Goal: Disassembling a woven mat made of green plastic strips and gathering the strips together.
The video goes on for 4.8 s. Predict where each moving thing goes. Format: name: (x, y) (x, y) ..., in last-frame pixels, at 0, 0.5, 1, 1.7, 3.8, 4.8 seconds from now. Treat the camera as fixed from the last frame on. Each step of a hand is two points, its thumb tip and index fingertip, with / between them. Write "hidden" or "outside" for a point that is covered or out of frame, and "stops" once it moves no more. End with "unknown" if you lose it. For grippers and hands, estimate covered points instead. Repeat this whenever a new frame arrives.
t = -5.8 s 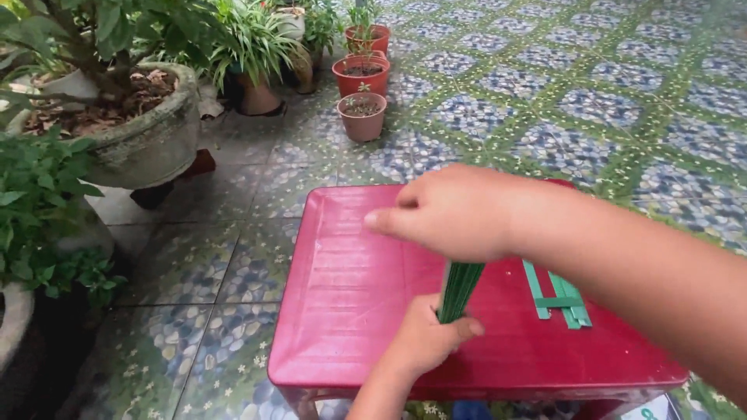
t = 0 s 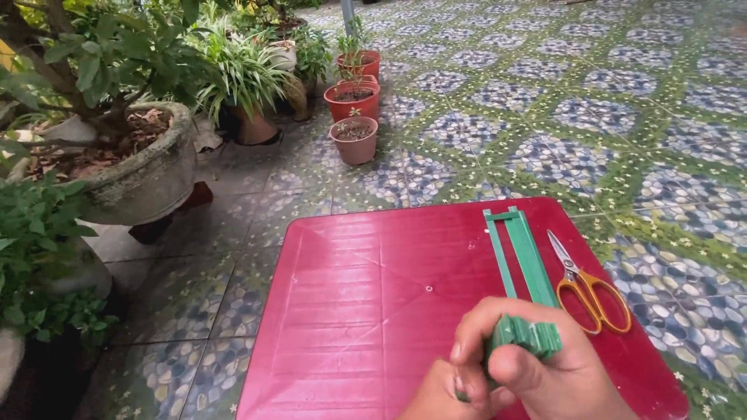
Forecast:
bundle of green plastic strips: (509, 348) (506, 347) (522, 348) (508, 379) hidden (462, 318)
right hand: (498, 355)/(460, 359) (479, 369)/(442, 347) (505, 367)/(482, 385) (517, 328)/(529, 391) (450, 317)/(443, 323) (452, 324)/(436, 335)

